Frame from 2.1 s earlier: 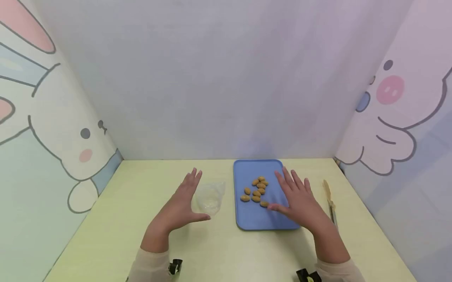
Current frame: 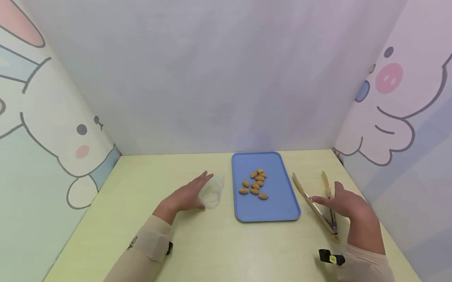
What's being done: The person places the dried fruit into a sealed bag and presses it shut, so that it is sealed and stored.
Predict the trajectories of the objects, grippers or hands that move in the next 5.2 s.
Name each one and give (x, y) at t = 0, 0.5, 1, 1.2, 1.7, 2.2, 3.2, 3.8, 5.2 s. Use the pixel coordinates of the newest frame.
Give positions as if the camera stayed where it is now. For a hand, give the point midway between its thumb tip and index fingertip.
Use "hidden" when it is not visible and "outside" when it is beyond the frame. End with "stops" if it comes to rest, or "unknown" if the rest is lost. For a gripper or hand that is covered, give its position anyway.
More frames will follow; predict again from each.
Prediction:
gold metal tongs: (320, 203) (320, 203) (317, 200) (315, 200) (314, 199) (315, 200) (320, 197) (322, 194) (299, 194)
right hand: (330, 192) (327, 200) (328, 205) (328, 206) (327, 209) (329, 209) (335, 207) (339, 202) (317, 204)

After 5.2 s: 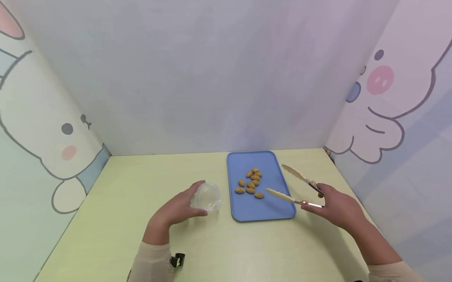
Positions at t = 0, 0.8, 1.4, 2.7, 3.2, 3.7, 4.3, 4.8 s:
gold metal tongs: (304, 193) (296, 202) (293, 204) (289, 203) (288, 203) (287, 201) (283, 201) (280, 201)
brown almond: (259, 195) (259, 195) (259, 195) (258, 194) (256, 192) (255, 189) (248, 188) (242, 189)
right hand: (314, 202) (304, 213) (303, 215) (301, 215) (301, 216) (299, 213) (294, 213) (291, 212)

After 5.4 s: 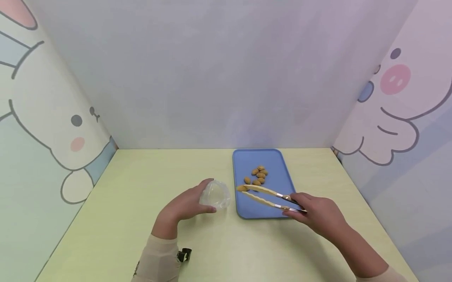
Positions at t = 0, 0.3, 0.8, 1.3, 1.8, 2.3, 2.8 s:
gold metal tongs: (280, 201) (275, 200) (269, 201) (264, 202) (260, 201) (258, 201) (260, 197)
brown almond: (241, 188) (235, 189) (229, 190) (224, 192) (222, 193) (220, 194) (218, 189)
right hand: (291, 213) (285, 212) (279, 212) (273, 211) (270, 210) (267, 210) (269, 206)

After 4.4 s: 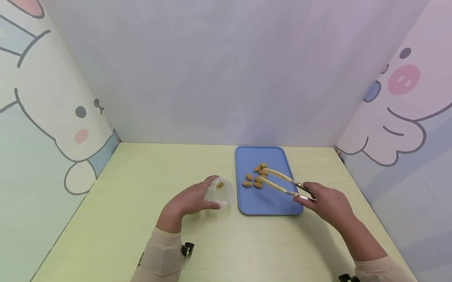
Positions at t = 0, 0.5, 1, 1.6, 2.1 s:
gold metal tongs: (292, 188) (290, 192) (289, 196) stops
right hand: (303, 201) (302, 207) (299, 208) stops

